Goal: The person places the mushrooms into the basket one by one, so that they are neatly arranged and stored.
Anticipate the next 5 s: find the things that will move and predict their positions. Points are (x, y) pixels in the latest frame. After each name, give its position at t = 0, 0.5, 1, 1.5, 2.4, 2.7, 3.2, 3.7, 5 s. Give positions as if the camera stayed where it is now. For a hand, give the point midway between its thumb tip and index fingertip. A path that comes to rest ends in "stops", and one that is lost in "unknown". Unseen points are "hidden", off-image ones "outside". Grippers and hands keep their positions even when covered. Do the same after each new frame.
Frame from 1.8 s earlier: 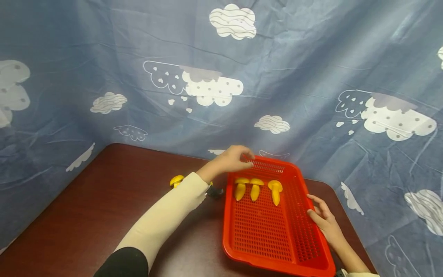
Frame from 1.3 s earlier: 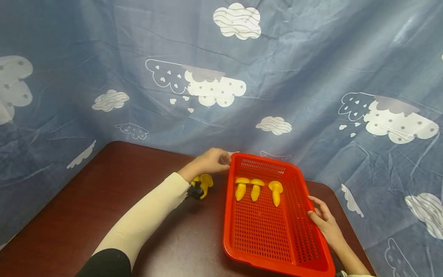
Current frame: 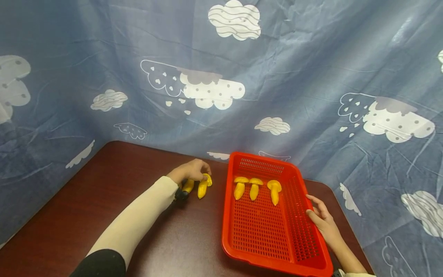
yellow mushroom: (204, 185) (205, 185) (209, 178) (215, 177) (242, 195) (247, 206) (248, 219) (244, 224) (239, 227)
left hand: (217, 179) (217, 177) (221, 170) (226, 166) (251, 181) (258, 192) (261, 207) (258, 214) (254, 217)

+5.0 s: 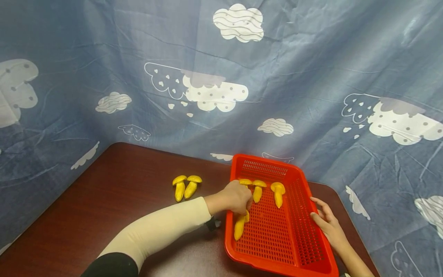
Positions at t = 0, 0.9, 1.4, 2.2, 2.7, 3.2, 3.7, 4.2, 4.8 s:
left hand: (255, 216) (266, 206) (260, 197) (225, 178) (216, 181) (212, 182) stops

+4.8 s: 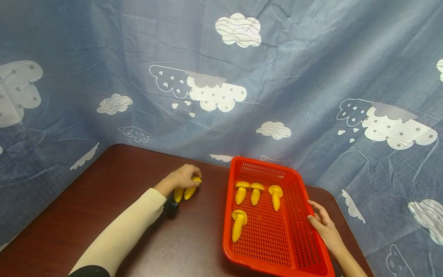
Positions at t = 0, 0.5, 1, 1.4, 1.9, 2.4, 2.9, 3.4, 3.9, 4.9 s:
yellow mushroom: (191, 189) (194, 184) (200, 180) (210, 179) (224, 184) (246, 203) (257, 218) (259, 226) (257, 228) (253, 229)
left hand: (208, 183) (211, 179) (218, 175) (226, 172) (242, 175) (262, 192) (276, 211) (276, 221) (275, 224) (272, 227)

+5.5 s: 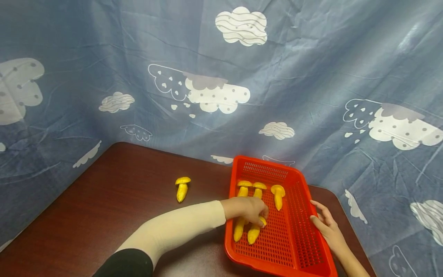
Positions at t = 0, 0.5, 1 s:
left hand: (273, 227) (281, 220) (277, 212)

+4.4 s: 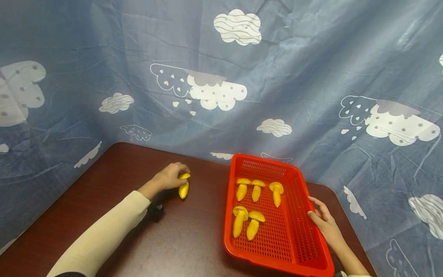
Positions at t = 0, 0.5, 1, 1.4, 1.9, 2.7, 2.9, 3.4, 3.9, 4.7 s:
yellow mushroom: (184, 185) (191, 183) (202, 183) (214, 183) (239, 186) (273, 198) (277, 204) (282, 216) (283, 222) (271, 222)
left hand: (195, 179) (203, 175) (215, 174) (230, 173) (255, 174) (286, 187) (289, 192) (297, 205) (299, 216) (293, 221)

